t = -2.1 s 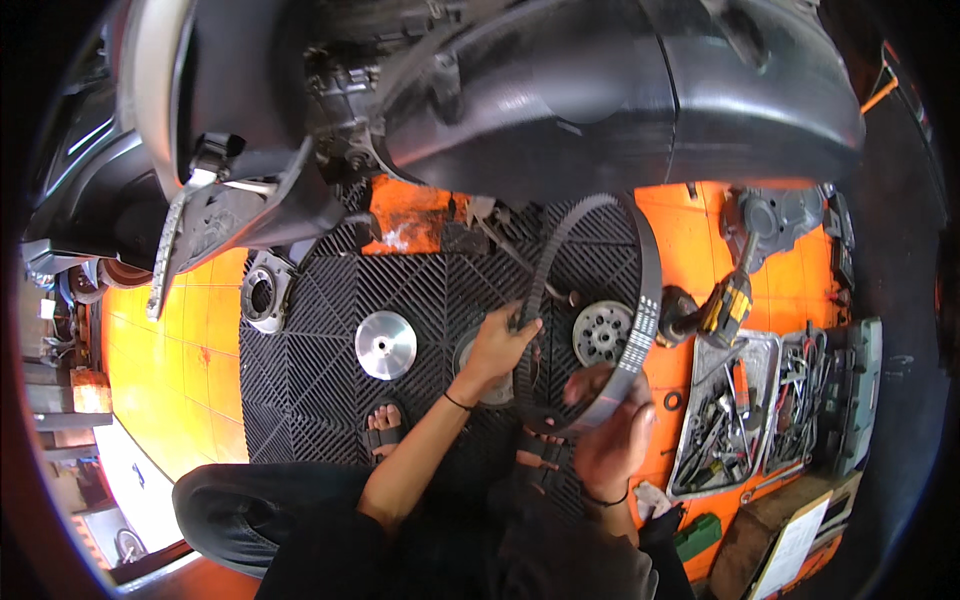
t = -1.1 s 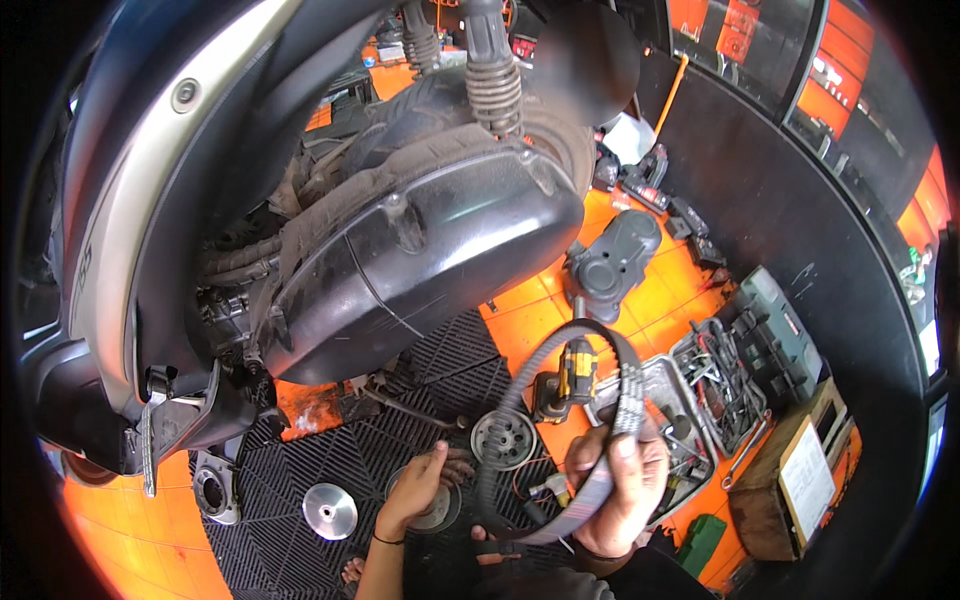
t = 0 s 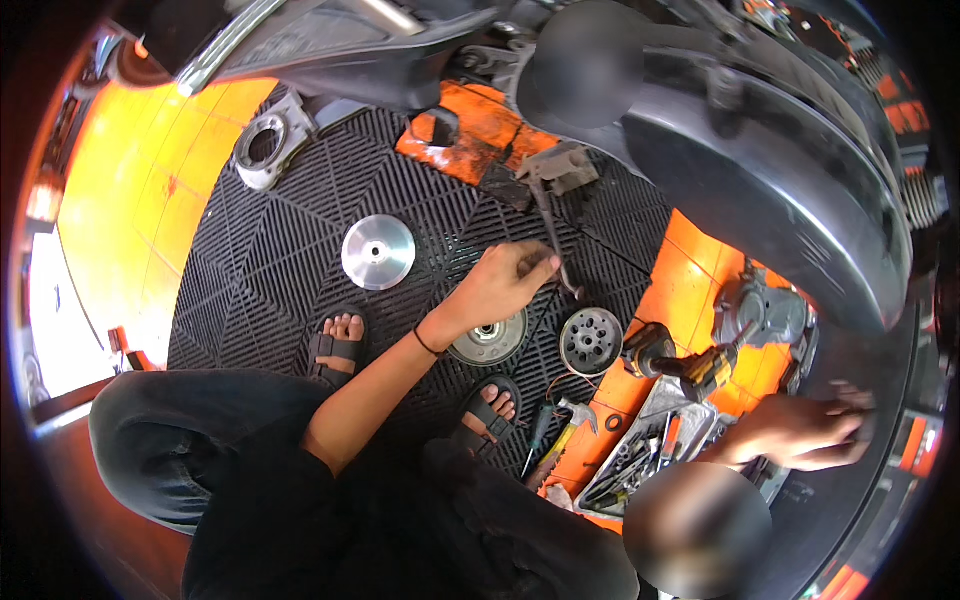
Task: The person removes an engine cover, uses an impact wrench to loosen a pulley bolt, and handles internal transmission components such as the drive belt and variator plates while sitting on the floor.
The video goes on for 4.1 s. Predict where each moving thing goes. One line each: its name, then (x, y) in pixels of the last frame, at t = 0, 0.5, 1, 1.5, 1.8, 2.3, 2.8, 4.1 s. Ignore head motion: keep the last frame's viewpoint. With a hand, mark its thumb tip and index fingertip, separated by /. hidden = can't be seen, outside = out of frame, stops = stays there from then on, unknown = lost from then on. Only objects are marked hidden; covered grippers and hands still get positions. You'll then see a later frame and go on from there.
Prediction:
silver variator pulley with roller slots: hidden (590, 87) (582, 87) (585, 125) (533, 213) (322, 266) (292, 286) (303, 326)
steel bushing sleeve: hidden (603, 91) (597, 94) (584, 142) (526, 230) (312, 278) (282, 288) (283, 285)
left hand: (554, 260)/(545, 264) (543, 84)/(551, 87) (542, 75)/(568, 68) (511, 107)/(552, 100) (476, 185)/(512, 182) (276, 238)/(298, 255) (281, 285)/(281, 300) (258, 412)/(233, 427)
right hand: (854, 400)/(860, 390) (638, 134)/(646, 130) (642, 108)/(655, 102) (627, 155)/(651, 135) (559, 246)/(585, 228) (346, 273)/(352, 263) (308, 280)/(321, 271) (315, 314)/(324, 299)

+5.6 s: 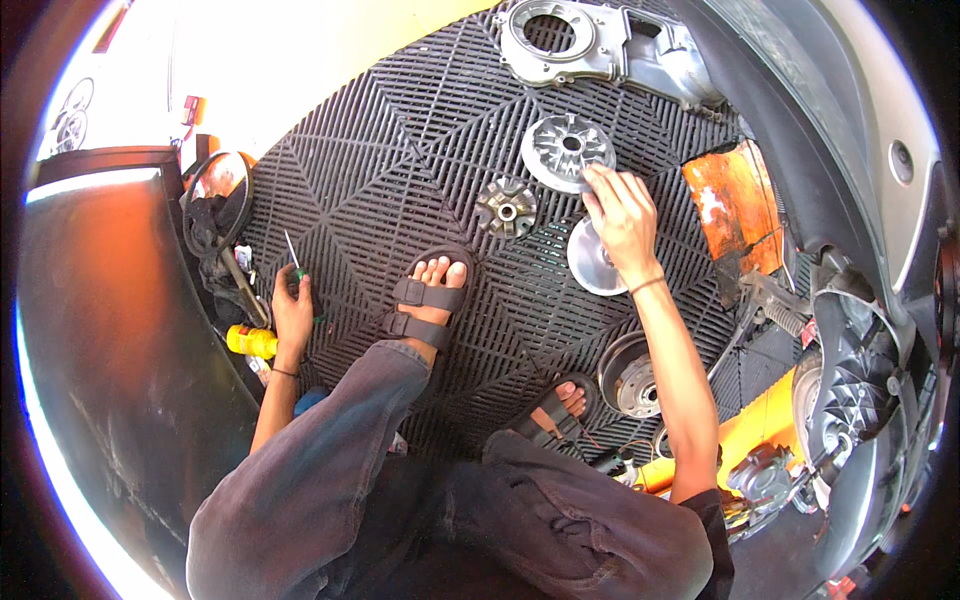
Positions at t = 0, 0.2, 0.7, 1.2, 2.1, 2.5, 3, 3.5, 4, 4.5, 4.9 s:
green-handled screwdriver: (302, 276) (329, 267) (524, 306) (540, 381) (539, 388) (552, 386) (553, 383) (553, 382) (556, 381) (615, 513) hidden
left hand: (308, 276)/(298, 265) (329, 263)/(323, 251) (496, 324)/(507, 290) (490, 233)/(481, 181) (500, 234)/(519, 180) (494, 224)/(514, 178) (499, 229)/(514, 195) (498, 231)/(519, 199) (497, 229)/(511, 207) (484, 221)/(507, 192) (479, 216)/(498, 189)
right hand: (589, 199)/(588, 176) (596, 195)/(596, 172) (491, 320)/(483, 288) (518, 381)/(523, 359) (524, 379)/(531, 357) (536, 371)/(550, 354) (539, 368)/(553, 351) (538, 368)/(554, 349) (542, 367)/(557, 350) (614, 494)/(612, 492) (630, 546)/(628, 555)

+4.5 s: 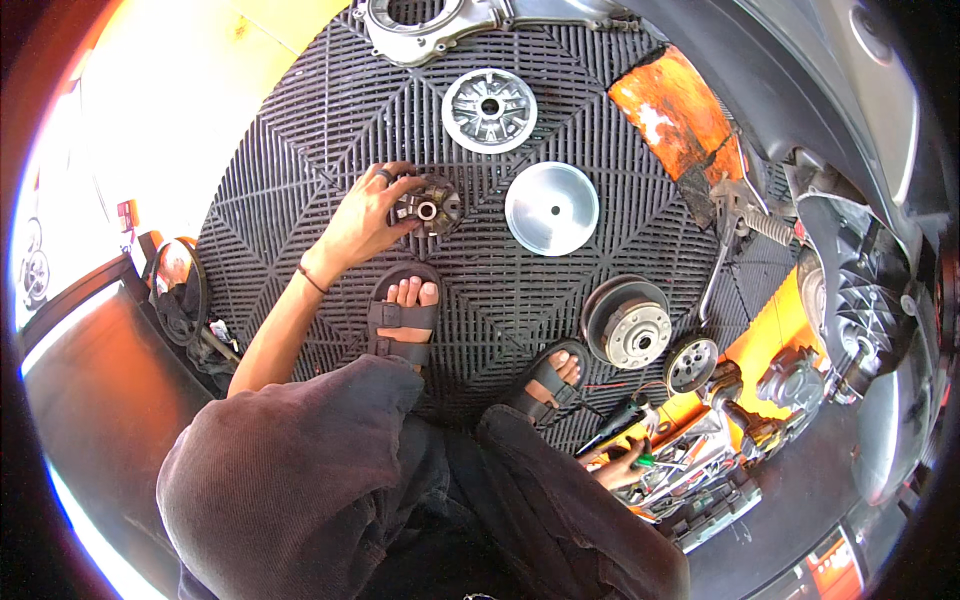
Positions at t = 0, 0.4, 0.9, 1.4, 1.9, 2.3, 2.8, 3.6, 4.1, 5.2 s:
steel bushing sleeve: (427, 211) (429, 210) (428, 212) (518, 342) hidden hidden hidden hidden hidden hidden
left hand: (412, 220)/(425, 183) (406, 216)/(415, 184) (421, 226)/(431, 195) (501, 342)/(517, 315) (428, 217)/(442, 182) (427, 219)/(445, 185) (429, 225)/(444, 190) (432, 228)/(445, 191) (431, 229)/(440, 194) (523, 334)/(541, 294)
right hand: (639, 443)/(638, 439) (672, 486)/(673, 494) (649, 402)/(673, 398) (547, 340)/(522, 326) (645, 476)/(641, 468) (670, 472)/(680, 475) (601, 414)/(620, 401) (571, 376)/(581, 360) (568, 371)/(577, 357) (566, 305)/(548, 293)

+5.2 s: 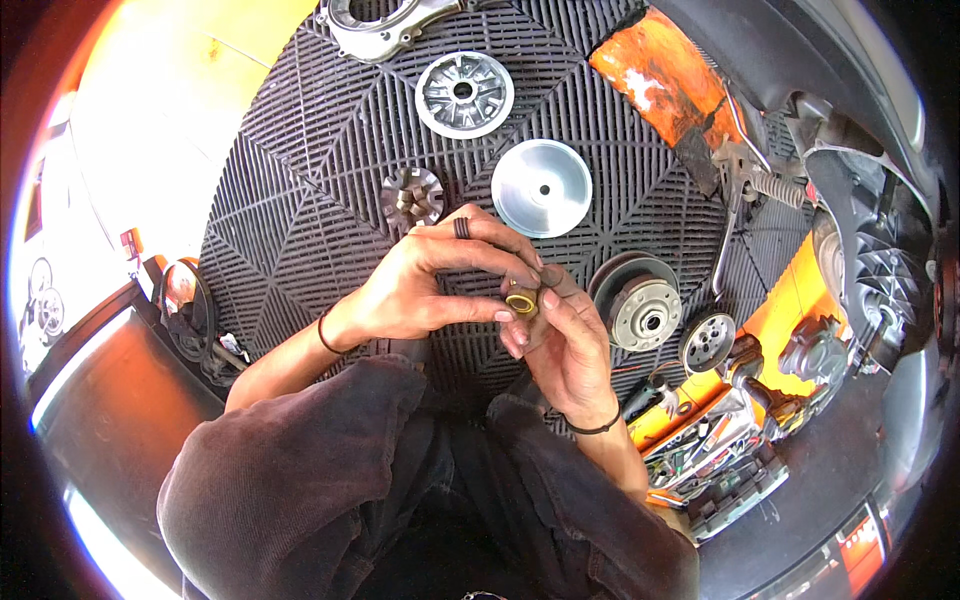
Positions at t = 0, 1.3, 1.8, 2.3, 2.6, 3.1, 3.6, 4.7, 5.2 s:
left hand: (505, 325)/(521, 281) (491, 184)/(494, 197) unknown
right hand: (551, 290)/(531, 279) (522, 288)/(550, 247) (536, 319)/(550, 295) (536, 328)/(549, 305) (538, 338)/(548, 319) (543, 333)/(550, 315) stops

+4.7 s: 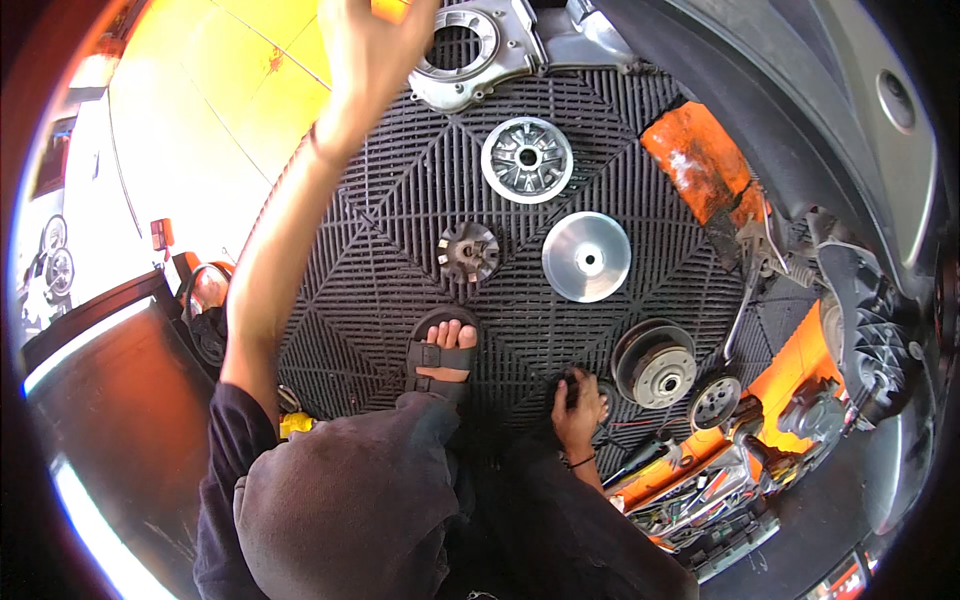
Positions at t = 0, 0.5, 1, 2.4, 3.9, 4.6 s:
silver variator pulley with roller slots: (526, 159) (526, 159) (526, 159) hidden (478, 169) (382, 189)
left hand: outside (469, 279)/(472, 241) (471, 262)/(466, 232) (670, 89)/(672, 29) (481, 211)/(500, 137) (477, 270)/(482, 229)

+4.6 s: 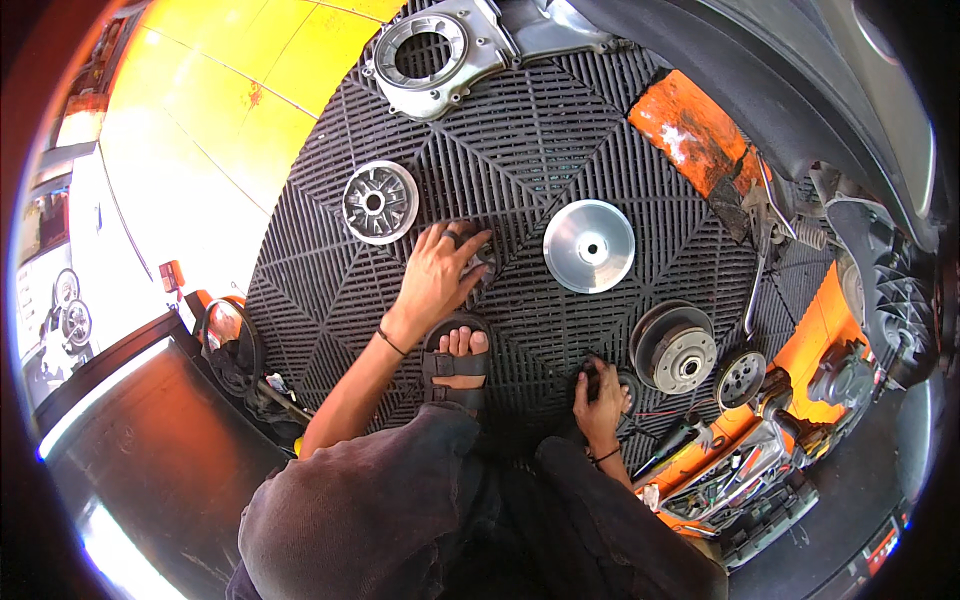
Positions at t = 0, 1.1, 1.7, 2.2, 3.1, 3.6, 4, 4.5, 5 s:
dark metal variator ramp plate: (471, 255) (436, 277) (327, 268) (327, 268) hidden hidden hidden hidden hidden
smooth silver pulley disc: (588, 246) (588, 246) (588, 246) (513, 238) (432, 254) stops
left hand: (483, 273)/(483, 231) (417, 279)/(407, 258) (558, 290)/(583, 226) (520, 288)/(560, 229) (461, 201)/(483, 149) unknown
right hand: (585, 376)/(594, 361) (585, 376)/(593, 363) (579, 374)/(587, 360) (592, 376)/(612, 355) (676, 344)/(711, 325) (563, 365)/(588, 341) (568, 374)/(589, 350) (573, 374)/(580, 353) (576, 375)/(589, 349)

